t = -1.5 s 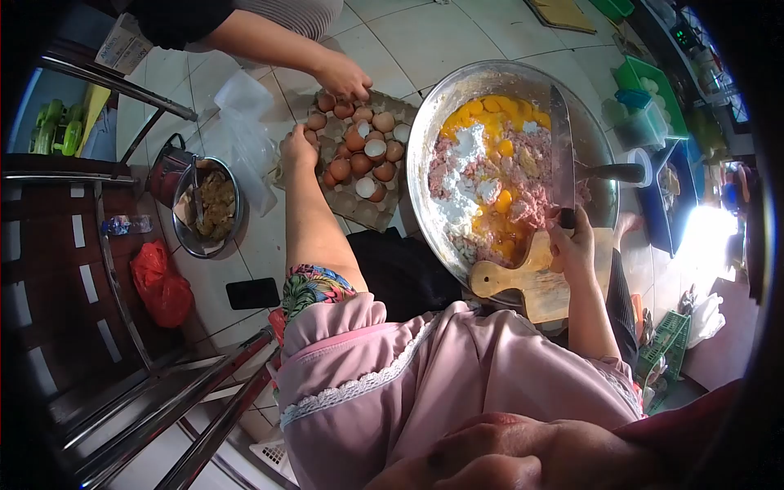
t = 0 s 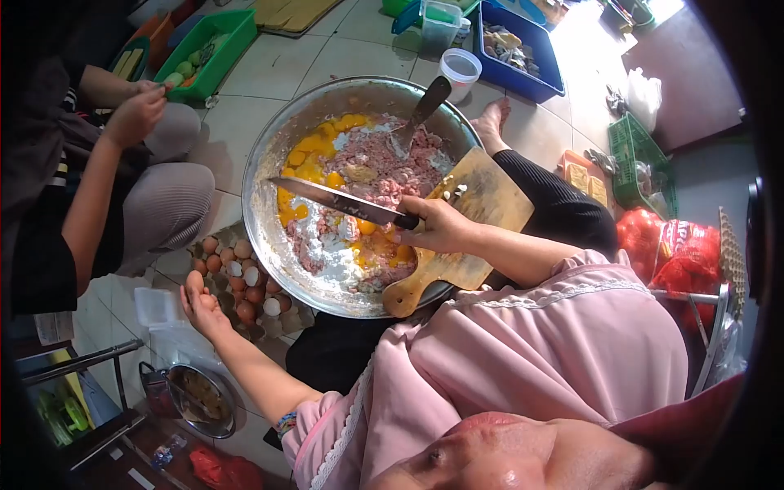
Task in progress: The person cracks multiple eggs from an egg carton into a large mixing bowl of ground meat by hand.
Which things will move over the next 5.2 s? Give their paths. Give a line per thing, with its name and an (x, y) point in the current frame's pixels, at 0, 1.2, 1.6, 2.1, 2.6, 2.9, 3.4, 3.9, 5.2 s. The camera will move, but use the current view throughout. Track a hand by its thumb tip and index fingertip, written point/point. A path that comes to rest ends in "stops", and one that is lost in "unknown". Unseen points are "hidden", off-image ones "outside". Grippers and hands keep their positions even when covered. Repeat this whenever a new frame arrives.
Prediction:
kitchen knife with black handle: (347, 203) (377, 235) (320, 241) (321, 246) (320, 229) (321, 228) (324, 230) (325, 231) (318, 222)
brown egg: (195, 283) (372, 248) (363, 256) (361, 252) (364, 248) (365, 253) (362, 252) (360, 253) (331, 258)
left hand: (191, 286)/(184, 282) (379, 263)/(352, 247) (367, 255)/(351, 242) (365, 247)/(352, 239) (372, 256)/(356, 243) (371, 262)/(364, 245) (370, 264)/(359, 245) (367, 267)/(366, 245) (345, 264)/(329, 244)
right hand: (398, 241)/(405, 222) (439, 270)/(429, 236) (392, 257)/(380, 232) (385, 254)/(369, 231) (393, 239)/(374, 220) (400, 238)/(380, 218) (406, 234)/(383, 222) (407, 237)/(384, 226) (375, 264)/(368, 235)

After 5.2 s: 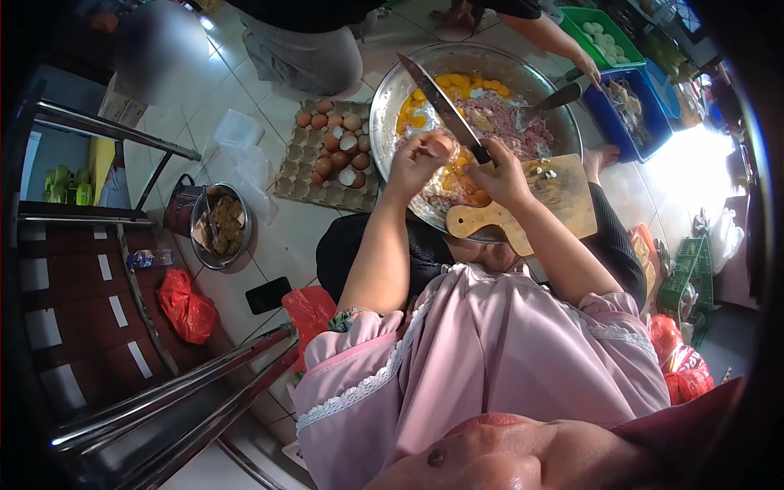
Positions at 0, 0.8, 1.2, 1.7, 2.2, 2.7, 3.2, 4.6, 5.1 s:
kitchen knife with black handle: (447, 111) (481, 148) (492, 168) (476, 172) (476, 151) (445, 122) (432, 124) (453, 108) (452, 111)
brown egg: (437, 146) (290, 183) hidden hidden hidden hidden hidden hidden hidden
brown egg: hidden hidden (325, 153) (433, 155) (434, 150) (440, 153) (444, 159) (445, 148) (445, 151)
left hand: (446, 156)/(442, 136) (296, 167)/(297, 180) (324, 147)/(328, 147) (450, 163)/(452, 151) (445, 163)/(447, 142) (457, 160)/(455, 147) (457, 163)/(459, 151) (458, 168)/(479, 144) (460, 167)/(473, 142)
right hand: (468, 167)/(475, 145) (503, 204)/(508, 189) (519, 224)/(525, 206) (513, 219)/(510, 201) (513, 202)/(511, 184) (481, 171)/(486, 155) (465, 172)/(469, 150) (479, 153)/(488, 143) (477, 153)/(479, 145)

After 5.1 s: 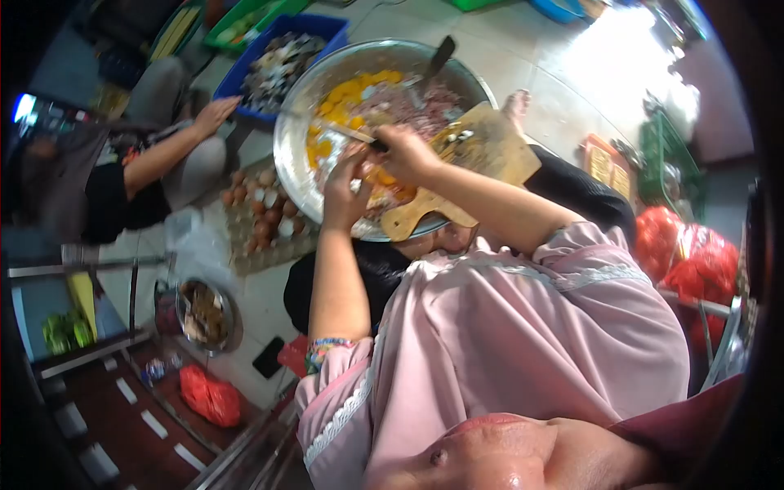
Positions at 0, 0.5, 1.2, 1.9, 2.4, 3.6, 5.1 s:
kitchen knife with black handle: (337, 129) (330, 138) (360, 113) (512, 115) (529, 108) (534, 117) (622, 178)
wooden cutting board: (475, 165) (475, 165) (475, 165) (464, 153) (474, 154) (483, 158) (439, 147)
brown egg: (364, 159) (366, 171) (342, 168) (363, 159) stops
left hand: (366, 177)/(366, 149) (369, 182)/(359, 160) (348, 168)/(336, 154) (399, 205)/(392, 188) (399, 206)/(392, 194) (416, 214)/(405, 198) (396, 221)/(382, 200)
right hand: (377, 155)/(377, 146) (373, 176)/(378, 152) (399, 160)/(399, 142) (517, 158)/(524, 152) (523, 151)/(528, 147) (531, 152)/(528, 143) (616, 190)/(618, 195)

